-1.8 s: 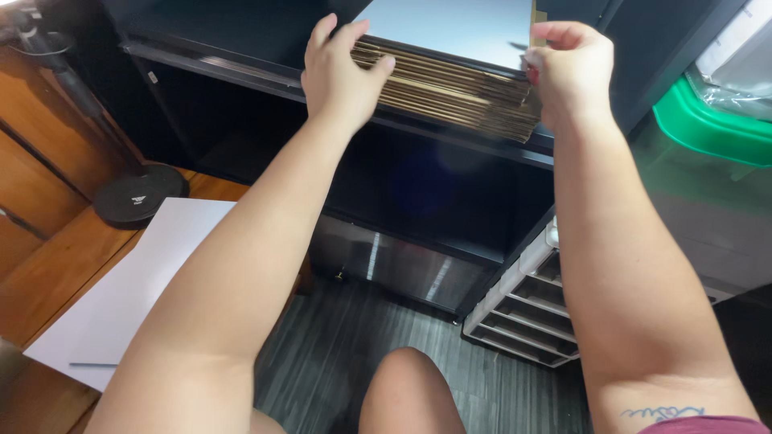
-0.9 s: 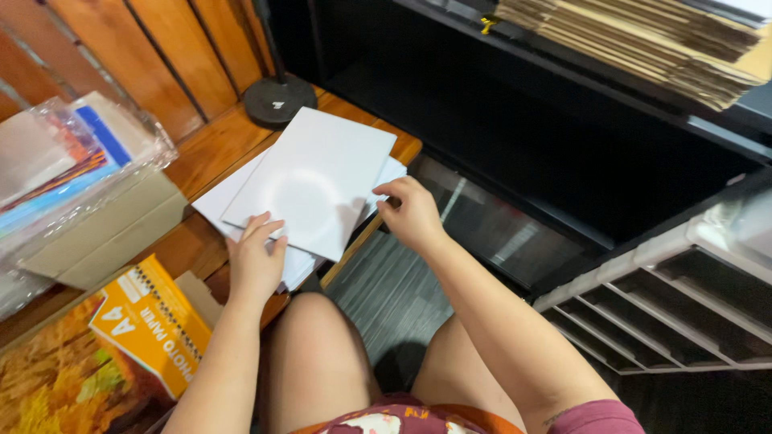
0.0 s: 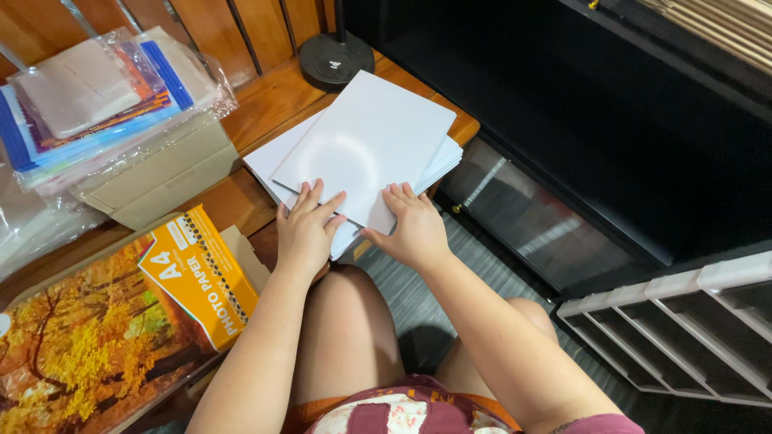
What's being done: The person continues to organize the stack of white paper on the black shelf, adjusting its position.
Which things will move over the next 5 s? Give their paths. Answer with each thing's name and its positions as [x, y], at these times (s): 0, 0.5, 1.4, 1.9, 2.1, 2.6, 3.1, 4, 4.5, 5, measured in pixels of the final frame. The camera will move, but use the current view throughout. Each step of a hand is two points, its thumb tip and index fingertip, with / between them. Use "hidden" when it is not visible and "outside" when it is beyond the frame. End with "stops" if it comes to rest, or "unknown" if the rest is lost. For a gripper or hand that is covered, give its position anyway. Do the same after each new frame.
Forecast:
left hand: [344, 216]/[344, 197] [347, 217]/[344, 196] [352, 219]/[342, 195] [351, 219]/[341, 195] [350, 219]/[341, 195] [351, 219]/[340, 195] [351, 218]/[339, 196] [304, 171]/[261, 165] [297, 165]/[279, 150] [314, 181]/[291, 168]
right hand: [364, 234]/[385, 193] [363, 231]/[387, 192] [361, 228]/[386, 194] [361, 226]/[386, 193] [362, 227]/[387, 194] [362, 225]/[386, 195] [361, 223]/[385, 195] [367, 214]/[384, 199] [380, 214]/[425, 194] [419, 200]/[438, 182]

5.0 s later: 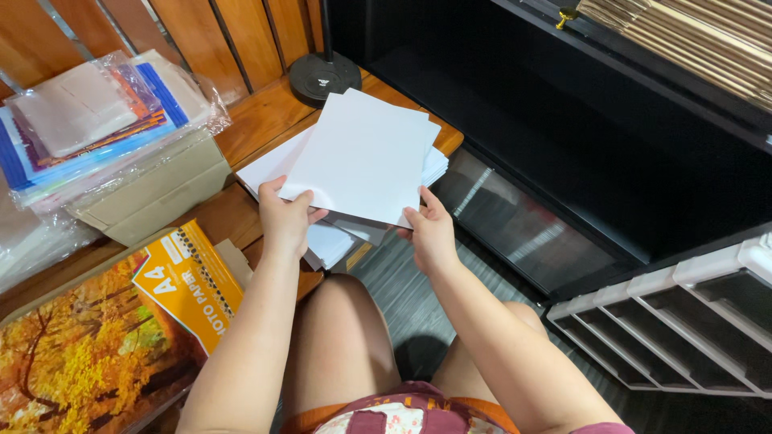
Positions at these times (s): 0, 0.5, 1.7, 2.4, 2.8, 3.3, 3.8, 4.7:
left hand: [305, 192]/[282, 180] [322, 207]/[300, 201] [321, 212]/[312, 195] [323, 211]/[312, 195] [324, 212]/[314, 197] [323, 211]/[300, 192] [322, 201]/[300, 189] [322, 195]/[298, 167]
right hand: [407, 208]/[425, 190] [420, 208]/[431, 185] [401, 200]/[400, 185] [401, 202]/[401, 184] [401, 202]/[402, 185] [402, 202]/[411, 182] [422, 199]/[420, 194] [421, 195]/[421, 184]

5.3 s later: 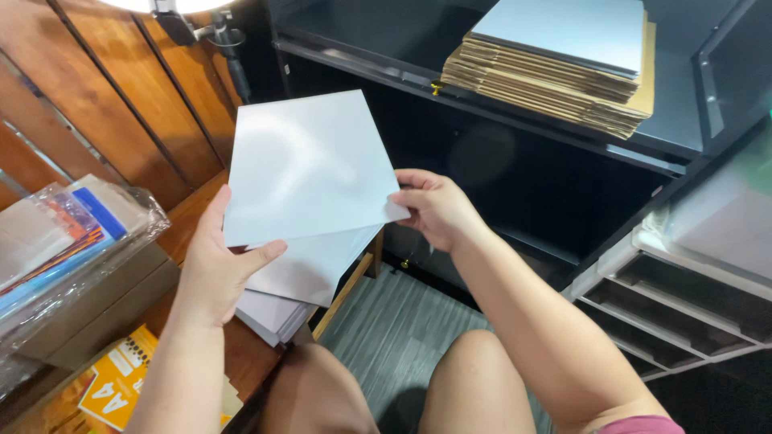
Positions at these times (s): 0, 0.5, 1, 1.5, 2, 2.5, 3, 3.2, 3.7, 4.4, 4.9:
glossy white paper sheet: [309, 165] [443, 32] outside outside [587, 10] [587, 18] [588, 20] [587, 23] [590, 21] [585, 57] [585, 57]
left hand: [284, 243]/[221, 191] [379, 104]/[330, 53] [503, 25]/outside [519, 26]/outside [517, 39]/[492, 2] [514, 45]/[487, 13] [509, 43]/[482, 17] [497, 42]/[484, 21] [480, 37]/[485, 27] [460, 115]/[462, 85] [291, 276]/[286, 262]
right hand: [389, 195]/[384, 175] [523, 85]/[527, 57] [645, 34]/[654, 8] [649, 29]/[652, 10] [640, 44]/[640, 26] [632, 50]/[640, 36] [628, 49]/[645, 46] [631, 57]/[643, 44] [619, 69]/[632, 70] [627, 95]/[626, 89] [457, 182]/[456, 174]

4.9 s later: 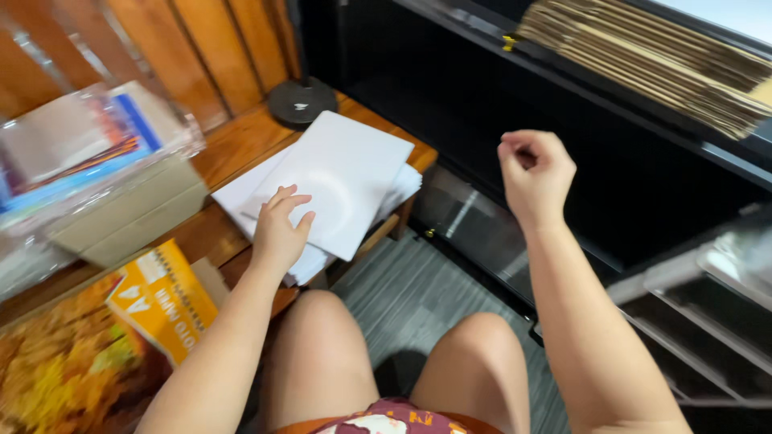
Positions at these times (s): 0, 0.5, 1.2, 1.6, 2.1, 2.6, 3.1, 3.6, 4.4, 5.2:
left hand: [312, 215]/[309, 200] [298, 234]/[281, 211] [312, 235]/[296, 210] [310, 241]/[276, 206] [306, 239]/[257, 203] [306, 237]/[257, 203] [308, 237]/[271, 205] stops
right hand: [507, 145]/[508, 135] [343, 252]/[349, 221] [331, 255]/[350, 221] [327, 253]/[351, 221] [325, 249]/[350, 220] [328, 249]/[353, 222] stops

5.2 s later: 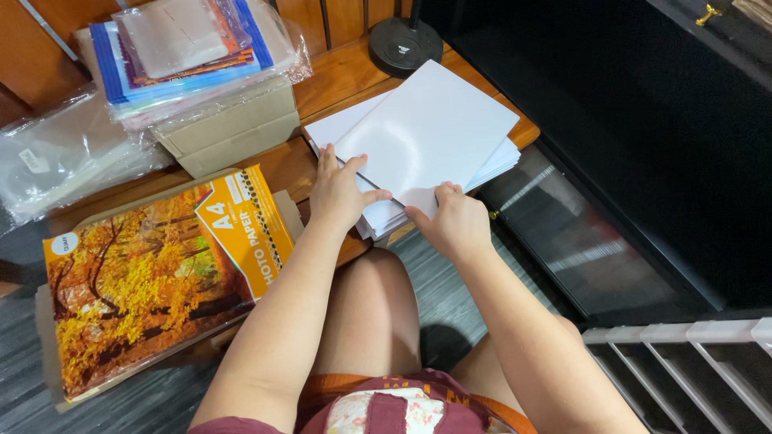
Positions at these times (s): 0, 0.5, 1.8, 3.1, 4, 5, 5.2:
left hand: [394, 196]/[363, 157] [368, 177]/[338, 141] [357, 147]/[338, 128] [373, 177]/[359, 170] [387, 177]/[366, 155] stops
right hand: [409, 212]/[438, 198] [410, 212]/[439, 194] [415, 213]/[439, 190] [476, 199]/[496, 173] [475, 196]/[489, 181] [482, 191]/[482, 187] [478, 193]/[481, 183]

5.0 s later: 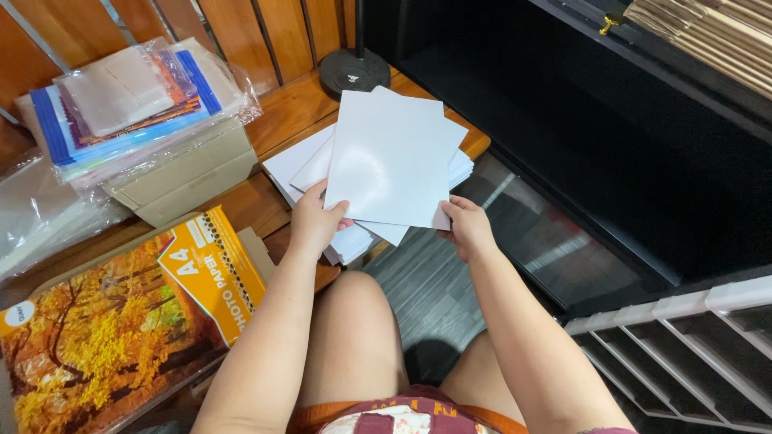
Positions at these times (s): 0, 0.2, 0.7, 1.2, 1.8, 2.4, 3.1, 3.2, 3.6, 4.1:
glossy white paper sheet: [388, 157] [389, 155] [400, 137] [514, 23] outside outside outside outside outside outside
left hand: [346, 202]/[326, 185] [345, 197]/[326, 180] [353, 178]/[330, 143] [465, 104]/[406, 18] outside outside outside outside outside outside
right hand: [443, 202]/[444, 198] [439, 204]/[442, 195] [451, 191]/[455, 169] [605, 103]/[608, 65] outside outside outside outside outside outside

